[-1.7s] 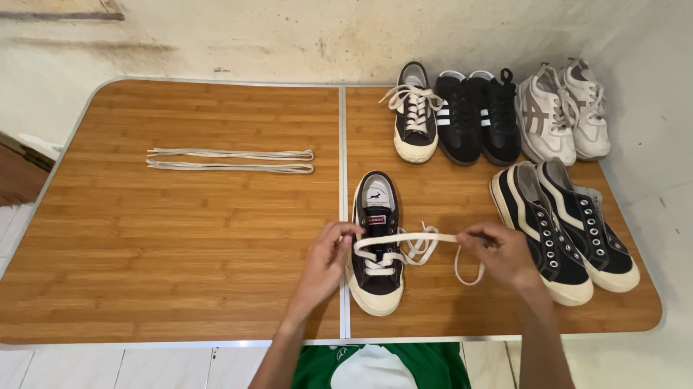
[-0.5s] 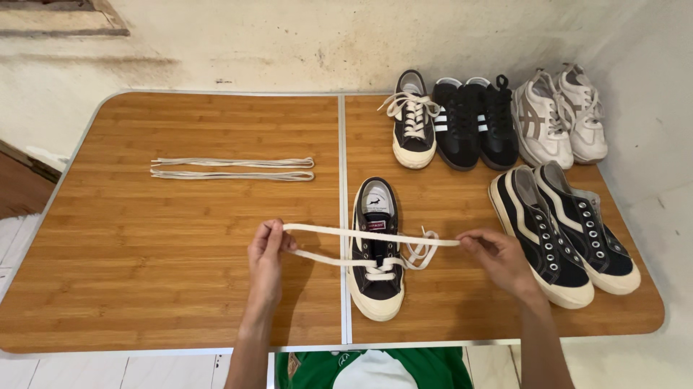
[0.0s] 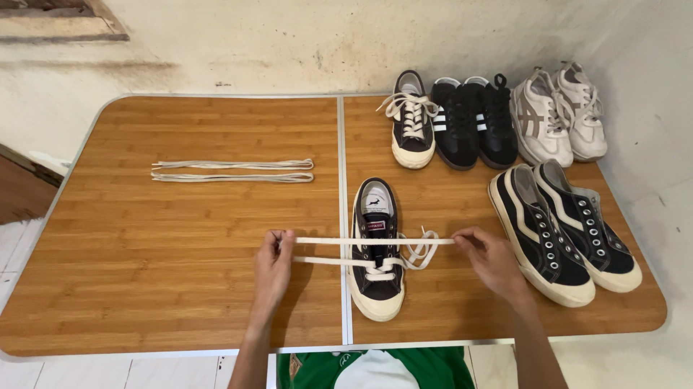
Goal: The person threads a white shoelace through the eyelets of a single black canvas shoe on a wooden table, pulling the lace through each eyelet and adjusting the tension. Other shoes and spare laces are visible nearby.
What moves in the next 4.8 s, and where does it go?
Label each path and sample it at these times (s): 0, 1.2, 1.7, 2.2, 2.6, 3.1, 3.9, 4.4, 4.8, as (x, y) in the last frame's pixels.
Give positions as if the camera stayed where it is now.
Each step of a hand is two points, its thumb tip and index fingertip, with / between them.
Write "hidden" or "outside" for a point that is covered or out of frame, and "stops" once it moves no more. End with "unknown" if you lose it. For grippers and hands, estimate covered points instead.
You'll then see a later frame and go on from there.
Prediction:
white shoelace: (368, 244) (380, 246) (387, 255) (384, 257) (385, 261) (384, 262) (386, 265) (375, 259) (378, 266)
left hand: (288, 233)/(293, 245) (373, 265)/(375, 252) (382, 264)/(374, 255) (377, 266)/(377, 240) (381, 272)/(382, 250) (381, 272)/(383, 249) (379, 269)/(377, 253) (346, 267)/(344, 257) (364, 273)/(355, 258)
right hand: (456, 241)/(454, 236) (431, 242)/(432, 229) (439, 237)/(437, 228) (409, 250)/(407, 240) (409, 254)/(407, 244) (402, 261)/(400, 249) (390, 269)/(381, 240) (389, 261)/(384, 242) (394, 262)/(391, 248)

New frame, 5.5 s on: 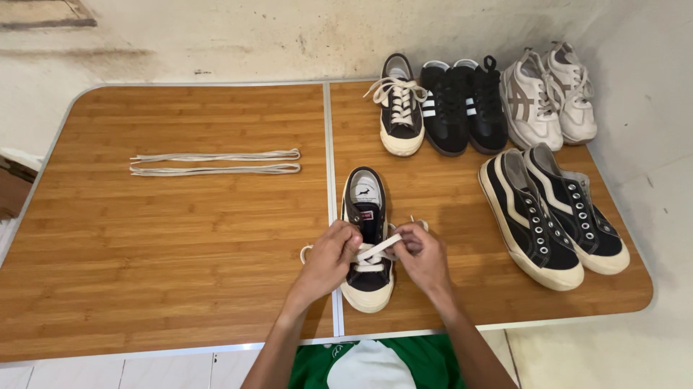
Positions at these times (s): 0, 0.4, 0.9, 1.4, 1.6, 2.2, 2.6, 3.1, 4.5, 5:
left hand: (359, 238)/(358, 244) (342, 238)/(342, 245) (317, 232)/(319, 241) (249, 220)/(257, 223) (274, 229)/(272, 227) (361, 247)/(353, 245) (273, 209)/(282, 216) (311, 229)/(307, 225) (292, 217)/(296, 223) (366, 246)/(363, 237)
right hand: (395, 240)/(393, 233) (395, 240)/(391, 229) (397, 235)/(395, 226) (397, 235)/(394, 228) (397, 236)/(395, 228) (394, 233)/(395, 228) (397, 232)/(396, 230) (392, 247)/(388, 232) (380, 239)/(374, 225) (371, 267)/(371, 232)

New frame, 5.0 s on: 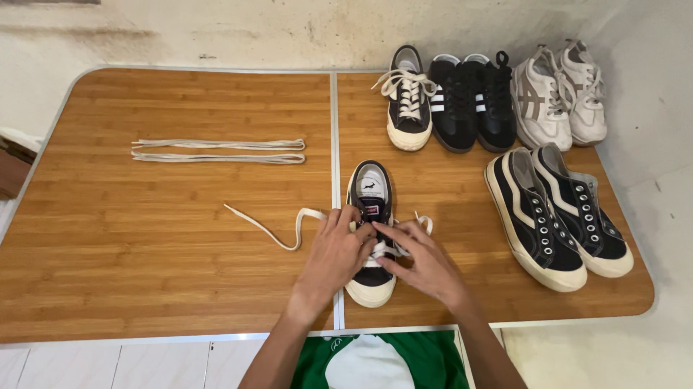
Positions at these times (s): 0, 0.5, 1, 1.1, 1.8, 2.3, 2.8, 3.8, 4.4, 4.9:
white shoelace: (376, 250) (379, 249) (379, 252) (380, 250) (378, 253) (372, 251) (370, 247) (376, 237) (377, 245) (390, 239)
left hand: (373, 242)/(370, 232) (367, 245)/(371, 234) (385, 247)/(376, 235) (384, 246)/(376, 236) (380, 245)/(376, 234) (361, 238)/(355, 230) (345, 246)/(341, 241) (348, 237)/(351, 229) (371, 243)/(368, 237) (327, 227)/(330, 228)
right hand: (377, 263)/(377, 227) (380, 259)/(383, 230) (390, 256)/(393, 234) (391, 258)/(389, 245) (394, 266)/(387, 245) (370, 260)/(378, 235) (383, 261)/(382, 229) (402, 232)/(399, 219) (387, 243)/(380, 228) (448, 219)/(449, 207)

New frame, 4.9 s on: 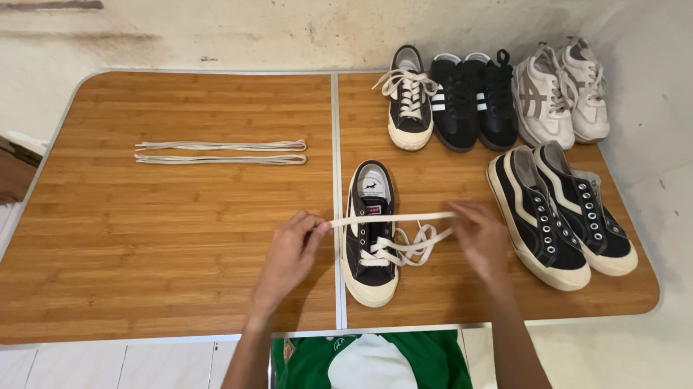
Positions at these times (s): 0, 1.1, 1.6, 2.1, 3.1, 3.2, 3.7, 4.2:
white shoelace: (390, 238) (398, 247) (394, 246) (387, 248) (381, 236) (382, 236) (383, 238) (373, 237)
left hand: (327, 226)/(330, 227) (387, 261)/(388, 251) (378, 244)/(386, 237) (367, 247)/(370, 239) (314, 226)/(315, 224) (312, 228)/(313, 227) (385, 245)/(383, 223) (307, 221)/(306, 216)
right hand: (448, 216)/(449, 204) (411, 254)/(405, 241) (395, 254)/(399, 245) (399, 262)/(400, 249) (431, 236)/(432, 226) (441, 232)/(441, 221) (390, 239)/(390, 229) (421, 234)/(421, 222)

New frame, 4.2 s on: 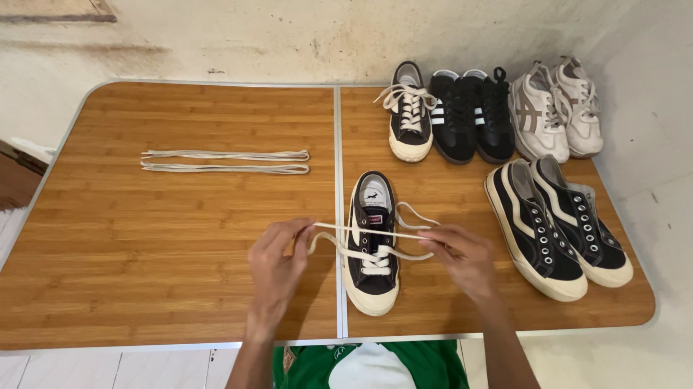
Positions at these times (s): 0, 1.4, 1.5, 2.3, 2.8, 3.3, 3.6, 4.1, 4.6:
white shoelace: (376, 244) (375, 253) (375, 252) (384, 255) (376, 253) (381, 267) stops
left hand: (311, 228)/(310, 223) (345, 238)/(346, 229) (325, 230)/(326, 223) (284, 232)/(283, 219) (355, 259)/(360, 249) (345, 247)/(347, 238) (356, 250)/(357, 240) (356, 249)/(353, 244) (361, 250)/(361, 241)
right hand: (422, 242)/(422, 231) (396, 257)/(388, 242) (407, 252)/(400, 243) (469, 264)/(458, 255) (379, 265)/(370, 245) (385, 269)/(379, 266) (378, 250)/(378, 239) (373, 256)/(373, 240) (375, 253)/(372, 242)

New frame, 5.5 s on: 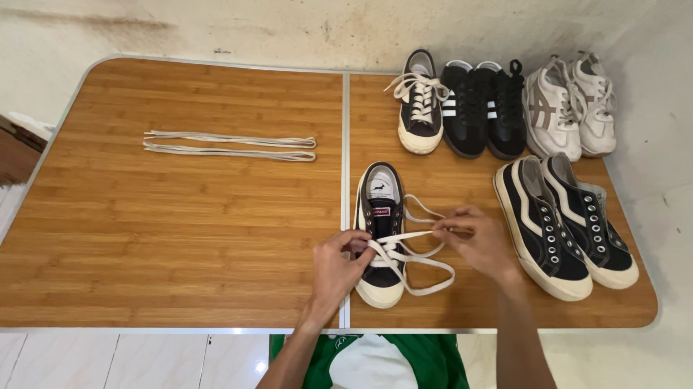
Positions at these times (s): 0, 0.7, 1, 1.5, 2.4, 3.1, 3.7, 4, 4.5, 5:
white shoelace: (401, 252) (399, 248) (398, 248) (392, 253) (402, 244) (390, 250) (392, 243) (394, 243) (395, 238) (399, 240)
left hand: (373, 247)/(369, 234) (375, 245)/(370, 235) (374, 246)/(368, 235) (372, 247)/(366, 238) (374, 248)/(369, 238) (374, 248)/(361, 251) (372, 249)/(365, 238) (373, 251)/(369, 235) (372, 226)/(369, 196) (378, 231)/(372, 202)
right hand: (434, 237)/(435, 229) (474, 226)/(476, 219) (486, 233)/(487, 226) (388, 239)/(386, 229) (479, 233)/(484, 233) (390, 244)/(389, 234) (403, 232)/(408, 232) (412, 233)/(416, 232) (427, 230)/(427, 227) (430, 229)/(432, 226)

